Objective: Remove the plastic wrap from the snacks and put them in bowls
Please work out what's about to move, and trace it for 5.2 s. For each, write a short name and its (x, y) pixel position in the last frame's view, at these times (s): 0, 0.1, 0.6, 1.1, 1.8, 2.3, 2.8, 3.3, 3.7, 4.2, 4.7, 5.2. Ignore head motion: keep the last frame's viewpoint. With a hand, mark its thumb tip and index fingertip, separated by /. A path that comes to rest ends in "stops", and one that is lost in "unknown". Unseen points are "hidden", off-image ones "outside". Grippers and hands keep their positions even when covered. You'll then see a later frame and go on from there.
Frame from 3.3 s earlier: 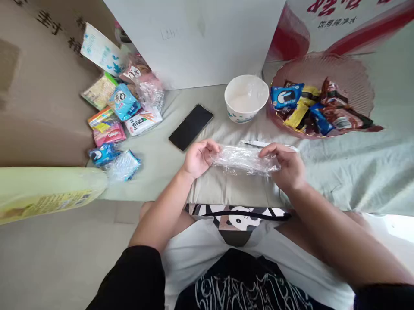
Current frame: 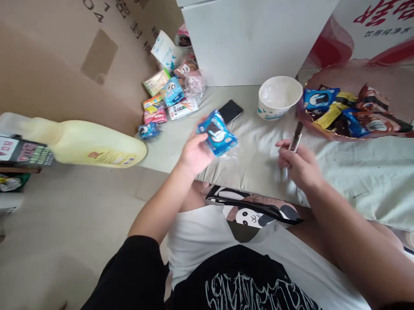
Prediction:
blue snack packet: (217, 133) (244, 131) (271, 146) (259, 151) (261, 150) (259, 142) (250, 129) (236, 123) (249, 141) (261, 151) (260, 130) (259, 131)
clear plastic wrap: (220, 145) (243, 136) (276, 138) (261, 142) (254, 148) (258, 142) (251, 131) (236, 122) (246, 135) (252, 143) (262, 131) (258, 130)
white utility knife: (294, 144) (291, 148) (301, 136) (281, 144) (270, 157) (278, 150) (271, 139) (285, 137) (282, 133) stops
left hand: (208, 131)/(215, 120) (237, 132)/(248, 125) (258, 154)/(264, 157) (262, 148)/(253, 132) (263, 152)/(262, 141) (258, 140)/(254, 137) (254, 135)/(243, 124) (235, 123)/(225, 122) (233, 128)/(236, 126) (241, 130)/(236, 132) (239, 131)/(230, 122) (230, 126)/(228, 133)
right hand: (279, 149)/(274, 146) (275, 150)/(269, 148) (278, 147)/(281, 130) (262, 149)/(269, 136) (268, 160)/(261, 158) (274, 152)/(268, 148) (271, 149)/(265, 138) (280, 145)/(276, 131) (275, 148)/(269, 137) (279, 151)/(273, 152) (281, 149)/(281, 138) (288, 141)/(284, 149)

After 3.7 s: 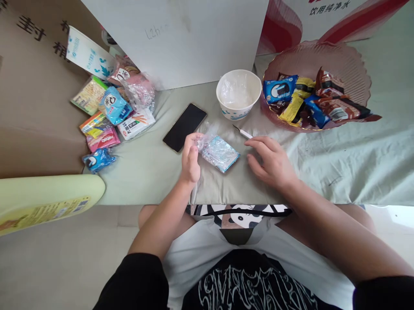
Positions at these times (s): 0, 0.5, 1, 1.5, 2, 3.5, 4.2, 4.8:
blue snack packet: (220, 153) (235, 163) (229, 138) (229, 140) (227, 147) (227, 151) (227, 160) (225, 157)
clear plastic wrap: (215, 149) (223, 157) (232, 140) (227, 140) (228, 148) (228, 167) (224, 177) (221, 172)
left hand: (196, 147)/(202, 138) (208, 144)/(204, 145) (207, 144)/(196, 133) (195, 140)/(196, 148) (206, 142)/(200, 139) (214, 170)/(208, 182) (219, 151)/(211, 158) (214, 151)/(213, 156)
right hand: (250, 155)/(241, 145) (254, 160)/(247, 162) (255, 156)/(252, 144) (260, 148)/(258, 156) (255, 153)/(253, 151) (252, 158)/(245, 162) (245, 166)/(245, 166) (237, 175)/(232, 178)

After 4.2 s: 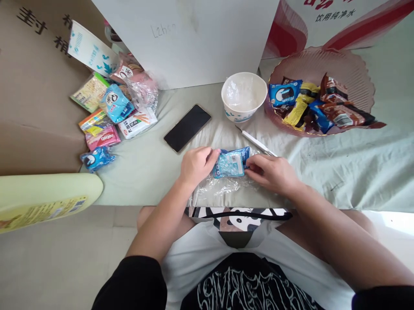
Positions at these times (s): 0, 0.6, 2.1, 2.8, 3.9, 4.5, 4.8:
blue snack packet: (230, 163) (229, 160) (234, 165) (236, 161) (296, 121) stops
clear plastic wrap: (226, 179) (224, 174) (220, 145) (216, 141) (233, 161) (235, 171) (231, 198)
left hand: (222, 153)/(213, 160) (217, 152)/(216, 158) (195, 140)/(196, 148) (192, 140)/(191, 149) (198, 140)/(193, 154) (211, 153)/(209, 174) (229, 192)/(248, 174)
right hand: (248, 169)/(248, 169) (240, 178)/(235, 181) (243, 170)/(235, 159) (248, 165)/(235, 163) (294, 146)/(294, 125) (265, 147)/(264, 149) (252, 165)/(248, 159)

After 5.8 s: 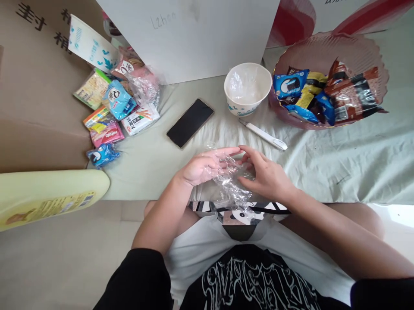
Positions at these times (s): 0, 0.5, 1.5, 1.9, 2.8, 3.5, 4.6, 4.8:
clear plastic wrap: (231, 183) (227, 173) (254, 168) (228, 164) (244, 155) (237, 150) (238, 164) (234, 190)
left hand: (222, 169)/(241, 151) (204, 162)/(222, 135) (224, 147)/(221, 147) (205, 132)/(199, 134) (205, 136)/(202, 135) (202, 137)/(199, 138) (190, 131)/(185, 143) (215, 143)/(208, 151)
right hand: (243, 175)/(239, 155) (264, 159)/(268, 143) (297, 131)/(297, 138) (258, 169)/(253, 152) (286, 132)/(285, 131) (283, 146)/(274, 141) (305, 153)/(287, 143) (282, 155)/(268, 141)

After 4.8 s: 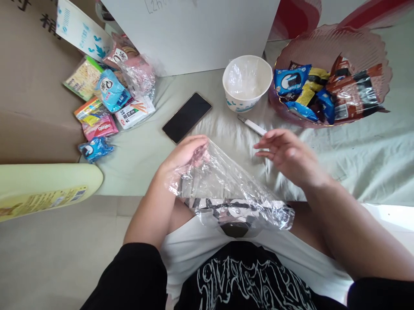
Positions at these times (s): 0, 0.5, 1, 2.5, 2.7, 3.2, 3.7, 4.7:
clear plastic wrap: (230, 188) (229, 154) (230, 148) (228, 149) (228, 149) (230, 151) (230, 154) (229, 165)
left hand: (211, 139)/(204, 148) (184, 115)/(211, 125) (196, 138)/(225, 125) (214, 137)/(211, 132) (213, 140)/(214, 142) (226, 153)/(226, 144) (220, 150)/(218, 153) (219, 143)/(212, 151)
right hand: (279, 153)/(266, 138) (246, 155)/(251, 160) (245, 163)/(256, 166) (251, 154)/(248, 153) (256, 155)/(256, 161) (246, 159)/(245, 140) (252, 154)/(248, 155) (242, 161)/(246, 163)

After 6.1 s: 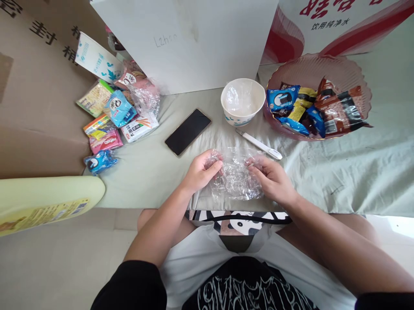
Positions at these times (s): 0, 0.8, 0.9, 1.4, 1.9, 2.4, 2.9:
clear plastic wrap: (235, 174) (233, 174) (231, 176) (230, 175) (233, 176) (239, 174) (234, 161)
left hand: (227, 163)/(221, 162) (224, 162)/(221, 163) (225, 163)/(221, 164) (221, 162)/(220, 165) (229, 169)/(220, 170) (219, 167)/(218, 168) (215, 161)/(212, 158)
right hand: (247, 167)/(244, 169) (242, 175)/(245, 174) (242, 174)/(249, 178) (241, 176)/(243, 175) (242, 172)/(243, 176) (257, 164)/(251, 170) (245, 169)/(250, 163)

